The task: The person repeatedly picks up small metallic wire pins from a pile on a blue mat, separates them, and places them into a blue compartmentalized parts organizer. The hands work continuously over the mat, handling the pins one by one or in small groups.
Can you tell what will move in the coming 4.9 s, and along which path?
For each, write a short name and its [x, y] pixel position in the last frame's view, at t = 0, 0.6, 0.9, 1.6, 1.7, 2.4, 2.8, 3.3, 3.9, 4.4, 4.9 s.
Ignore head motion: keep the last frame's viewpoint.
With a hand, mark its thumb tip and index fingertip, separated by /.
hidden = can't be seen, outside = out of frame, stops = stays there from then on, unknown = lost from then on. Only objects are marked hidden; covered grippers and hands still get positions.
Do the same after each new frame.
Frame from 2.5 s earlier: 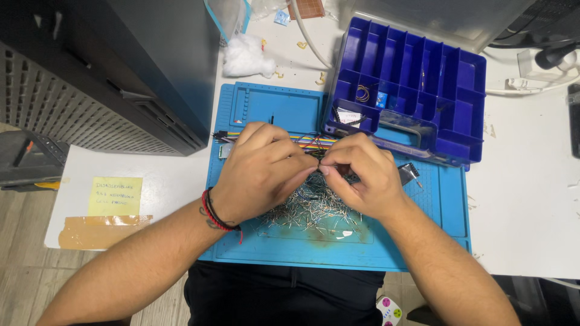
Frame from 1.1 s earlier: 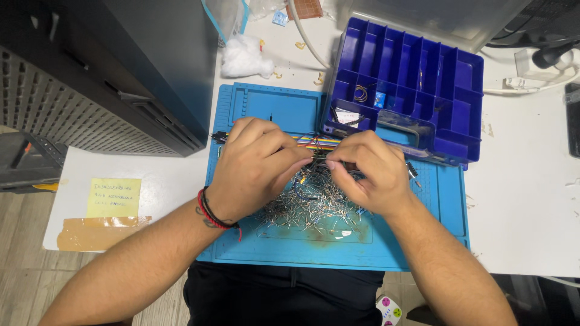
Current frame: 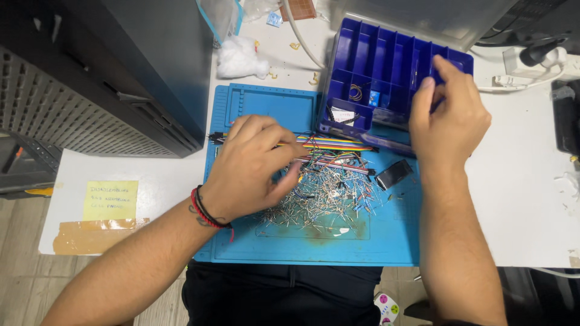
left hand: [300, 161]/[302, 157] [302, 182]/[296, 184] [300, 160]/[296, 158] [285, 156]/[297, 141] [288, 157]/[302, 142] [305, 165]/[304, 163] [303, 162]/[300, 163] [320, 187]/[308, 158] [308, 169]/[310, 168] [305, 172]/[306, 173] [307, 173]/[303, 174]
right hand: [433, 80]/[438, 58] [354, 135]/[345, 129] [330, 162]/[326, 151] [309, 177]/[314, 172] [309, 174]/[312, 173] [314, 169]/[317, 164] [320, 165]/[322, 161] [325, 163]/[328, 165] [318, 167]/[320, 165] [320, 168]/[320, 169] [318, 168]/[319, 173]

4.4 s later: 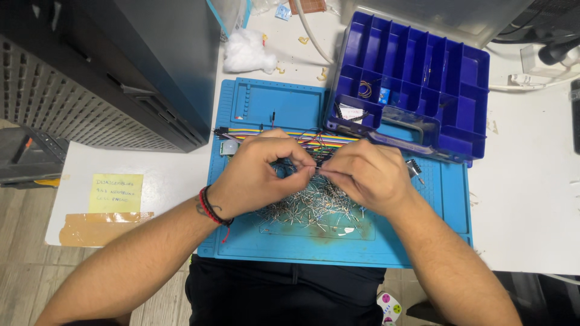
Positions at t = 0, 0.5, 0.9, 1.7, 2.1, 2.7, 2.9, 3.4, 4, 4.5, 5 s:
thin metal wire pin: [318, 168] [317, 172] [316, 160] [322, 173] [321, 174] [320, 161] [318, 154] [324, 151] [319, 156] [327, 160] [323, 163]
left hand: [310, 170]/[311, 171] [312, 171]/[308, 173] [310, 159]/[312, 161] [314, 170]/[319, 169] [314, 172]/[317, 169] [314, 161]/[320, 156] [313, 155]/[314, 147] [318, 159]/[320, 144] [314, 164]/[319, 153] [323, 170]/[327, 154] [318, 166]/[324, 160]
right hand: [326, 166]/[326, 167] [324, 166]/[325, 172] [335, 165]/[341, 157] [322, 174]/[328, 172] [319, 174]/[326, 174] [322, 162]/[322, 160] [318, 166]/[322, 151] [327, 152]/[327, 150] [320, 159]/[321, 156] [326, 158]/[329, 155] [326, 164]/[327, 162]

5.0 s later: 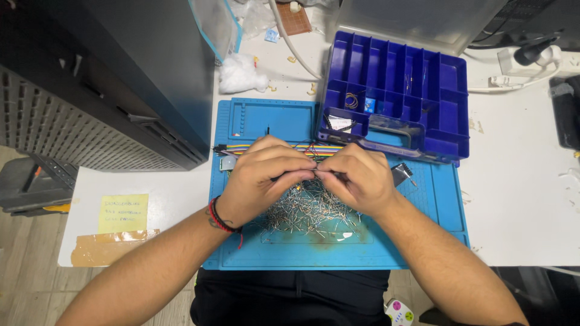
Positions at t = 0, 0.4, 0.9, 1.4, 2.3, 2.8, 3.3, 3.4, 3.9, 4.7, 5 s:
thin metal wire pin: [315, 169] [314, 173] [317, 170] [358, 116] hidden hidden hidden hidden hidden hidden hidden
left hand: [311, 172]/[315, 166] [307, 174]/[312, 171] [309, 174]/[315, 171] [300, 158]/[305, 154] [293, 171]/[308, 160] [289, 173]/[291, 181] [278, 169]/[288, 171] [277, 171]/[286, 171] [301, 186]/[294, 176] [291, 194]/[284, 185] [291, 198]/[286, 192]
right hand: [319, 170]/[319, 169] [316, 176]/[316, 174] [319, 170]/[320, 168] [361, 117]/[362, 112] [403, 103]/[404, 91] [312, 199]/[309, 192] [304, 193]/[302, 191] [303, 195]/[303, 191] [311, 178]/[311, 177] [318, 169]/[316, 167] [318, 170]/[315, 166]

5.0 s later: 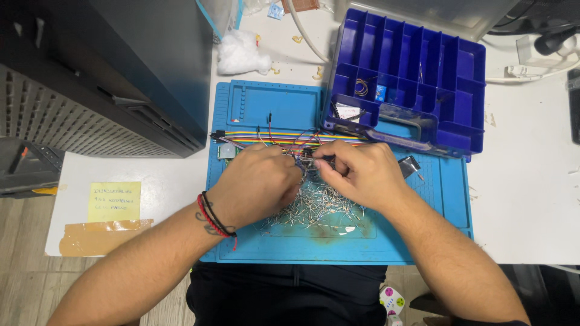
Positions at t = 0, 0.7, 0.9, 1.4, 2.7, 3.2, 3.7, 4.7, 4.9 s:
small copper-colored component with wire leads: [308, 158] [310, 167] [310, 169] [346, 122] [347, 113] stops
thin metal wire pin: hidden hidden hidden hidden hidden [317, 161] [320, 161] [327, 167] [326, 169]
left hand: [293, 190]/[287, 184] [304, 170]/[296, 170] [306, 169]/[296, 170] [306, 168]/[309, 154] [304, 170]/[294, 169] [309, 166]/[314, 162] [313, 177]/[318, 162] [317, 175]/[324, 173] [317, 177]/[323, 175]
right hand: [322, 162]/[320, 157] [318, 175]/[313, 164] [316, 173]/[314, 171] [353, 122]/[353, 119] [315, 180]/[315, 165] [319, 158]/[315, 158] [324, 159]/[322, 159] [325, 170]/[327, 168] [326, 172]/[329, 171]

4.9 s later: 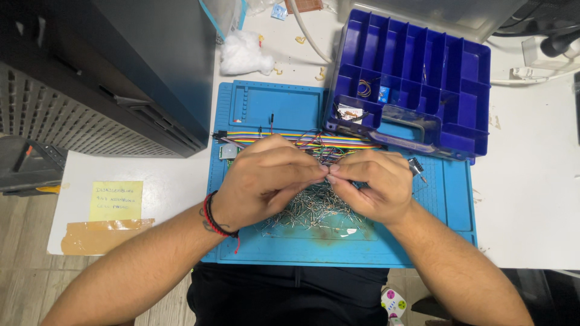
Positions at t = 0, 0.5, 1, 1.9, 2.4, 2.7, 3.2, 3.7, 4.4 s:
thin metal wire pin: [328, 171] [326, 168] [318, 165] [320, 167] [321, 169] [320, 169] [413, 98] hidden hidden
left hand: [318, 179]/[325, 177] [320, 176]/[329, 164] [312, 164]/[315, 163] [312, 166]/[317, 162] [310, 166]/[318, 165] [311, 165]/[321, 164] [310, 161]/[313, 132] [305, 155]/[307, 149] [290, 168]/[292, 158]
right hand: [328, 174]/[331, 173] [328, 167]/[331, 165] [321, 164]/[322, 159] [325, 165]/[324, 164] [326, 166]/[322, 166] [324, 165]/[322, 166] [419, 97]/[417, 99] [459, 72]/[467, 44] [321, 177]/[324, 176]

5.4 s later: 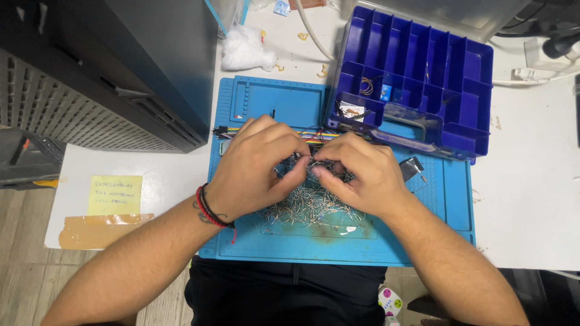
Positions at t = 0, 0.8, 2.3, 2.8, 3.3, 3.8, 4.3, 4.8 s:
thin metal wire pin: [312, 162] [316, 159] [317, 152] [319, 158] [319, 159] [323, 160] [320, 163] [332, 157]
left hand: [307, 158]/[308, 158] [303, 148]/[306, 147] [307, 154]/[315, 157] [313, 164]/[322, 157] [313, 165]/[313, 166] [315, 161]/[322, 159] [309, 161]/[318, 161] [309, 157]/[314, 153]
right hand: [313, 165]/[314, 158] [325, 161]/[317, 159] [322, 165]/[324, 148] [325, 155]/[323, 153] [327, 156]/[328, 155] [323, 163]/[332, 157] [327, 161]/[327, 157] [341, 155]/[339, 146]

